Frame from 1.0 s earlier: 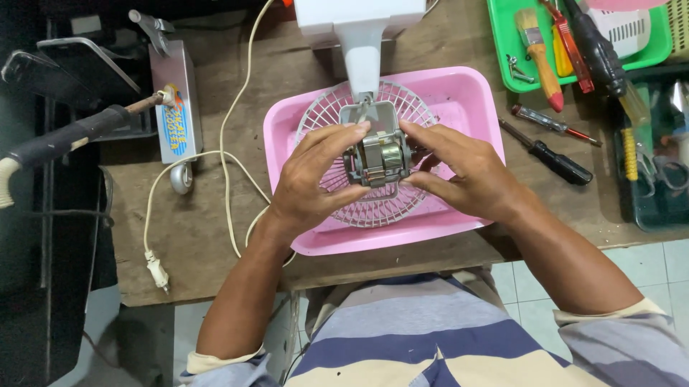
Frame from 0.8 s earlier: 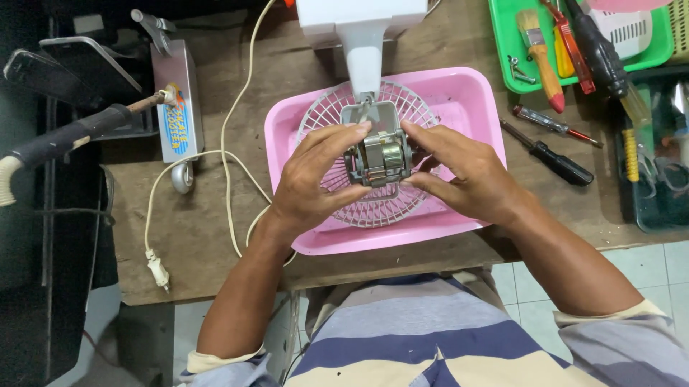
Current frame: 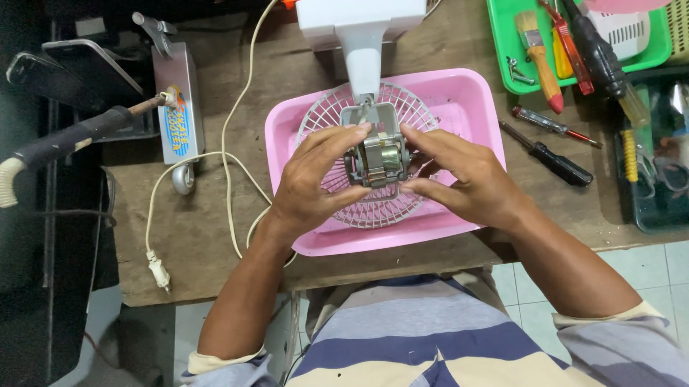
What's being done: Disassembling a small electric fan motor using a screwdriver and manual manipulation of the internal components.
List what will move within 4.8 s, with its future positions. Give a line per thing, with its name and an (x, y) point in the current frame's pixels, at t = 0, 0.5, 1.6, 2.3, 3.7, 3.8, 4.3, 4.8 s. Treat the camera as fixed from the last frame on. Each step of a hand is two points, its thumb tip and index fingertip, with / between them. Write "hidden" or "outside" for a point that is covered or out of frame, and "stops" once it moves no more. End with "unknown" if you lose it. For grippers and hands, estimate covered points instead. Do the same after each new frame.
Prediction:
right hand: (408, 184)/(404, 129) (433, 154)/(410, 132) (424, 156)/(404, 132) (411, 156)/(406, 145) (510, 50)/(512, 53) (468, 110)/(470, 102) (411, 157)/(406, 148) (413, 155)/(407, 152)

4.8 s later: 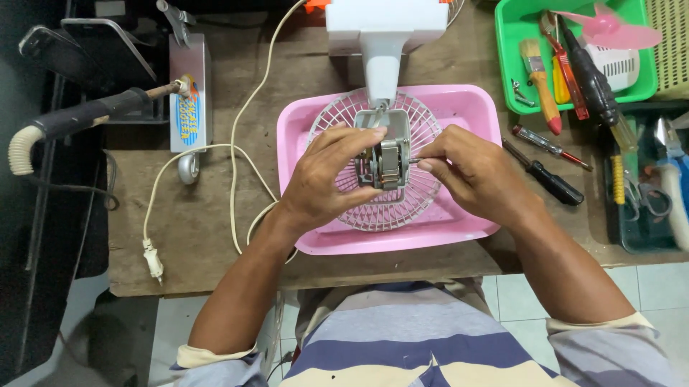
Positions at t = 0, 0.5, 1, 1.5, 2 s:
right hand: (424, 160)/(418, 157) (420, 143)/(415, 131) (410, 137)/(409, 140) stops

